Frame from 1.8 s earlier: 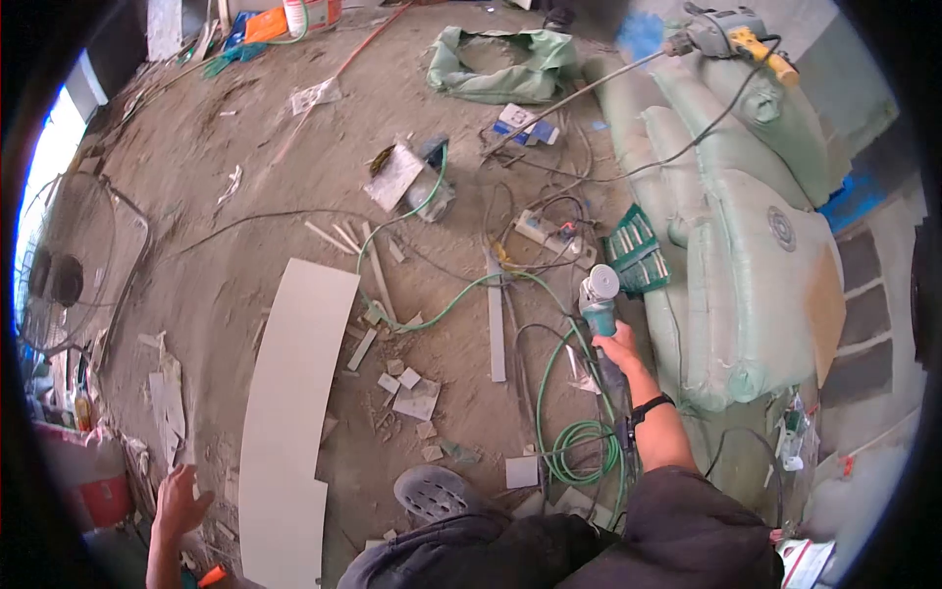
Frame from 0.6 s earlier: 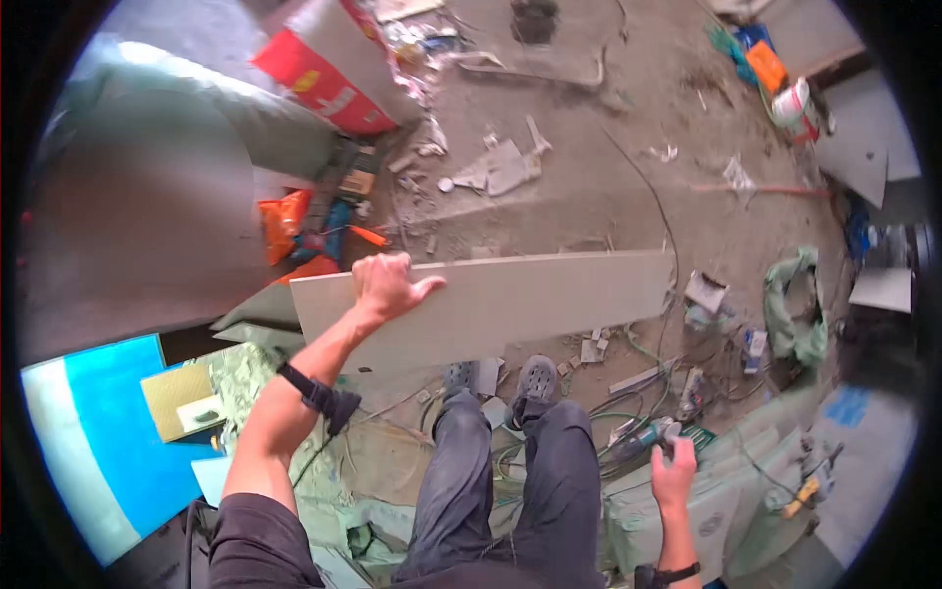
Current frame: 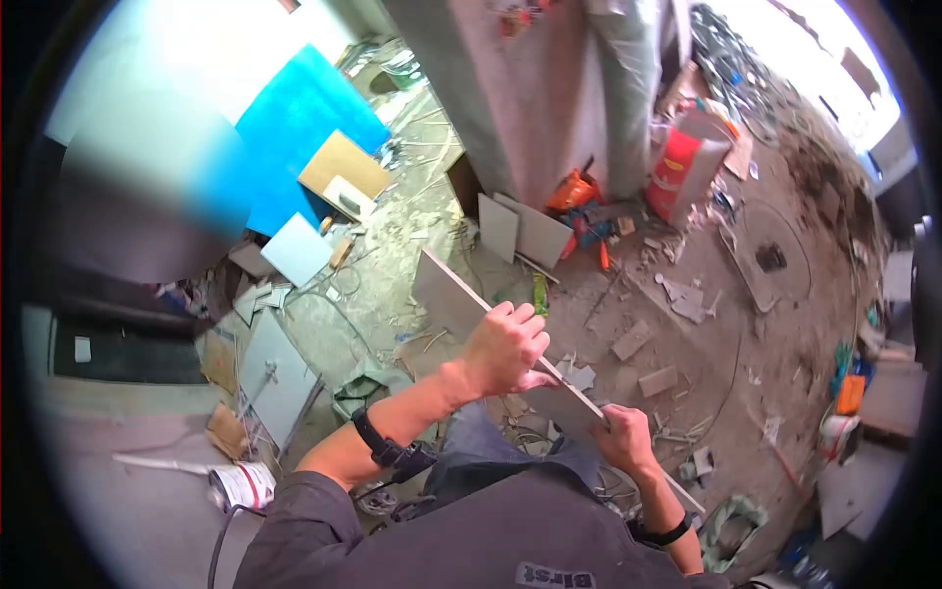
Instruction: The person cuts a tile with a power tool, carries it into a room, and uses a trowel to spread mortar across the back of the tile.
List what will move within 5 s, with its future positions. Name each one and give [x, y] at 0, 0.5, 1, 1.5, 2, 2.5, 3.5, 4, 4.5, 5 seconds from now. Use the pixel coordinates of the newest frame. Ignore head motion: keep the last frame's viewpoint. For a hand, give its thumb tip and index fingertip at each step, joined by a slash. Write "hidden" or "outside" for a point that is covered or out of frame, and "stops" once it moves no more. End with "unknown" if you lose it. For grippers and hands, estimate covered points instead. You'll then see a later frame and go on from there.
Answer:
long notched ceramic tile: [548, 386] [372, 322] [386, 206] [357, 97] [384, 42] [412, 23] outside [339, 9] [296, 23] [292, 41]
small dark sanding pad: hidden hidden hidden [309, 88] [330, 13] outside outside hidden hidden hidden
left hand: [549, 382]/[527, 354] [286, 276]/[288, 279] [296, 311]/[296, 313] [309, 86]/[315, 88] [328, 14]/[331, 16] outside [312, 1]/[314, 3] [291, 15]/[294, 18] [298, 19]/[303, 22] [291, 52]/[292, 52]
right hand: [589, 428]/[600, 425] [393, 347]/[399, 343] [366, 189]/[378, 195] [337, 88]/[341, 94] [362, 38]/[360, 42] [407, 15]/[405, 24] outside outside/[357, 1] [307, 19]/[309, 19] [291, 41]/[290, 40]

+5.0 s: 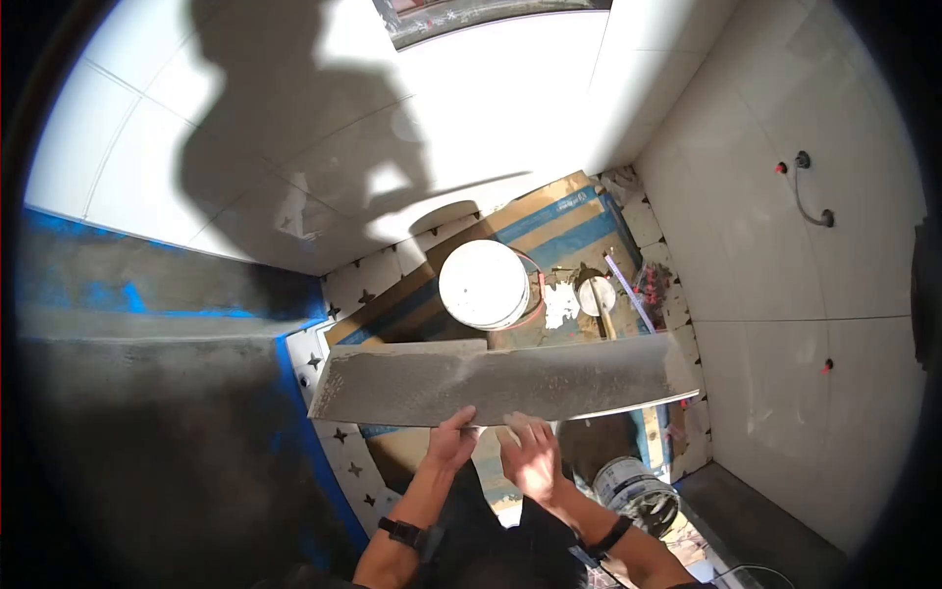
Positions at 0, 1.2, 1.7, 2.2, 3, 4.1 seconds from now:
long notched ceramic tile: [503, 383] [506, 289] [490, 283] stops
mortar trowel with wooden handle: [668, 538] [668, 538] [656, 547] [681, 542] [642, 525] [652, 527]
left hand: [473, 410]/[479, 405] [460, 318]/[463, 327] [486, 485]/[480, 475] [495, 513]/[488, 493] [517, 521]/[509, 498] [487, 508]/[479, 485]
right hand: [510, 447]/[507, 435] [637, 521]/[645, 521] [661, 563]/[666, 561] [671, 567]/[675, 569] [630, 538]/[629, 539] [643, 550]/[641, 554]

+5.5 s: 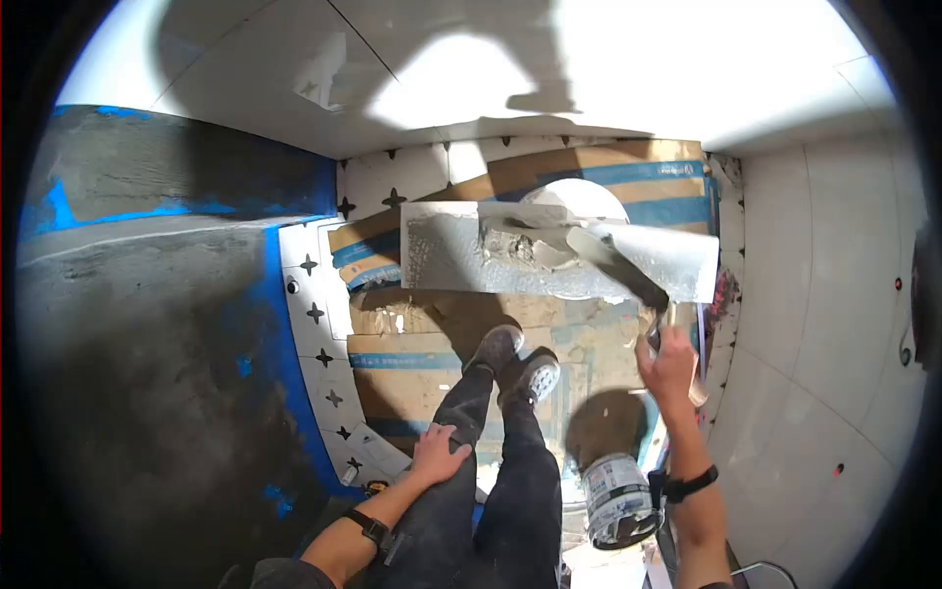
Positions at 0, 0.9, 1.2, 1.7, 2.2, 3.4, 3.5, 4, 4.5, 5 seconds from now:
mortar trowel with wooden handle: [626, 274] [444, 280] [518, 277] [561, 300] [544, 307] [579, 307] [585, 307] [551, 280] [568, 274] [638, 302]
left hand: [464, 449]/[449, 427] [406, 255]/[410, 254] [408, 258]/[412, 257] [408, 259]/[410, 254] [482, 312]/[485, 304] [414, 364]/[411, 362] [399, 383]/[394, 379] [377, 417]/[373, 411] stops
right hand: [643, 337]/[656, 336] [439, 321]/[451, 327] [514, 331]/[531, 335] [562, 348]/[577, 362] [539, 369]/[556, 367] [574, 363]/[586, 366] [577, 359]/[589, 366] [569, 342]/[575, 339] [580, 321]/[588, 323] [630, 347]/[635, 350]

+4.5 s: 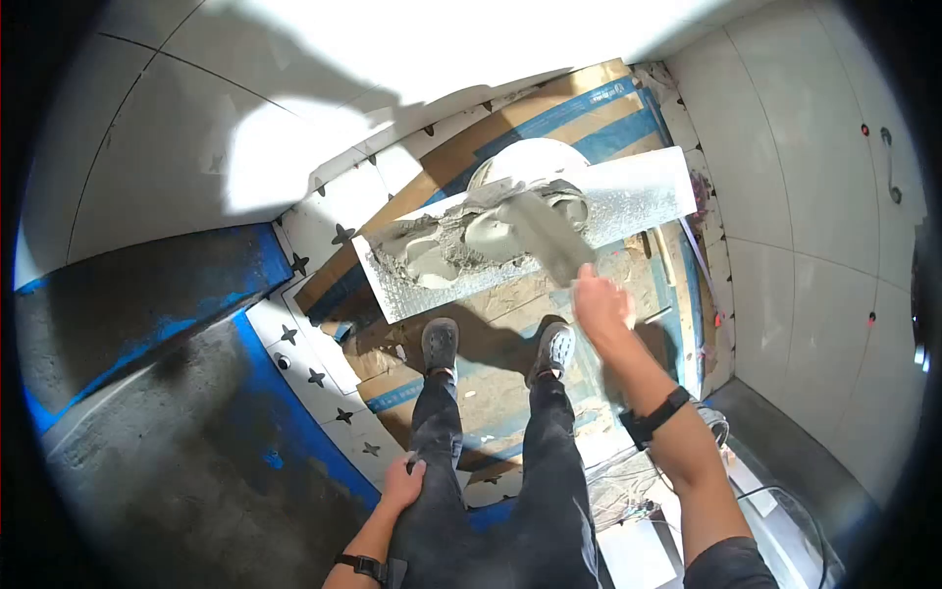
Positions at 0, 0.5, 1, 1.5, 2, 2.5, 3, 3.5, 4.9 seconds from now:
mortar trowel with wooden handle: [553, 243] [631, 241] [689, 348] [712, 454] [710, 454] [730, 450] [714, 263] [711, 221] [615, 213]
left hand: [422, 463]/[412, 455] [422, 464]/[413, 453] [428, 464]/[411, 441] [500, 491]/[490, 472] [577, 492]/[555, 480] [594, 478]/[568, 467] [535, 457]/[508, 450] [421, 373]/[401, 370] [398, 314]/[390, 298]
right hand: [585, 286]/[593, 283] [641, 289]/[646, 289] [683, 400]/[685, 405] [701, 470]/[699, 474] [704, 463]/[699, 472] [723, 473]/[723, 480] [741, 310]/[747, 303] [727, 275]/[736, 277] [643, 254]/[654, 255]

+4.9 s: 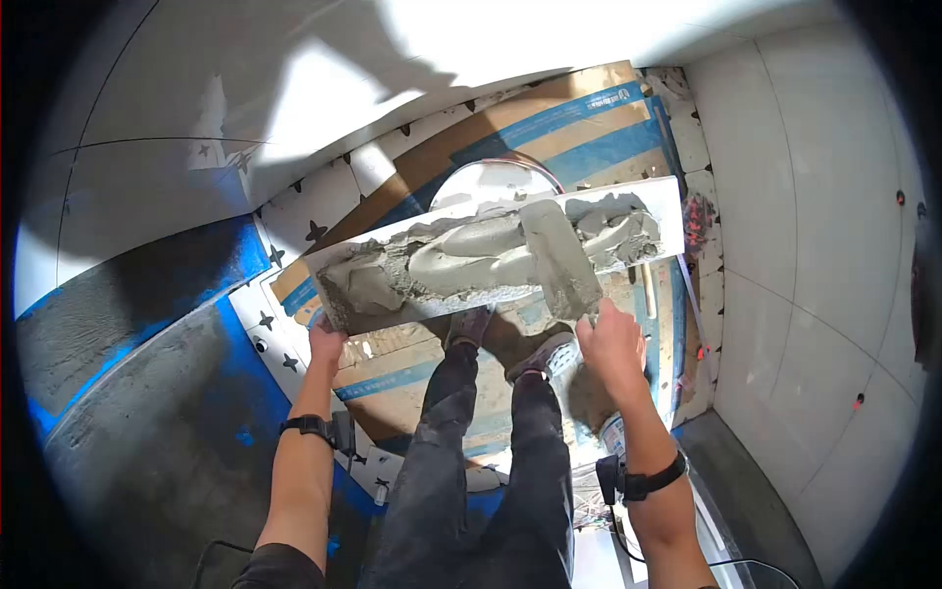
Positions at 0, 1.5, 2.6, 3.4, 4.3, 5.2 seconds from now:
long notched ceramic tile: [493, 253] [510, 250] [513, 243] [532, 234] stops
mortar trowel with wooden handle: [562, 267] [642, 260] [668, 259] [591, 266] [644, 300] [648, 273]
right hand: [585, 320]/[601, 320] [661, 318]/[665, 314] [666, 307]/[673, 304] [588, 323]/[596, 327] [633, 338]/[638, 344] [637, 312]/[640, 320]

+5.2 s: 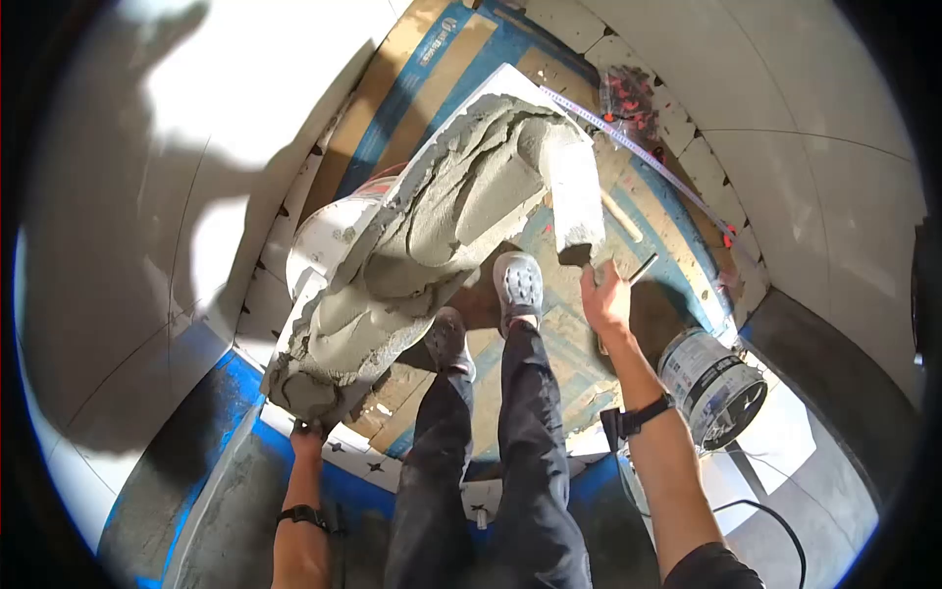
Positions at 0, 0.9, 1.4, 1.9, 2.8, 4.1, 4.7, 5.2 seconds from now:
long notched ceramic tile: [415, 244] [435, 259] [438, 271] [438, 273] [439, 268] [393, 301] [412, 278] [399, 284]
mortar trowel with wooden handle: [577, 209] [618, 126] [597, 114] [571, 59] [496, 88] [405, 256] [437, 270] [487, 359]
left hand: [319, 419]/[311, 410] [316, 423]/[307, 408] [318, 424]/[305, 416] [324, 425]/[306, 416] [325, 427]/[303, 418] [298, 426]/[303, 419] [307, 420]/[318, 409] [318, 424]/[329, 416]
right hand: [587, 268]/[599, 273] [662, 178]/[675, 180] [653, 126]/[662, 121] [635, 73]/[652, 71] [578, 112]/[586, 106] [467, 290]/[486, 281] [466, 331]/[485, 327] [502, 412]/[514, 414]

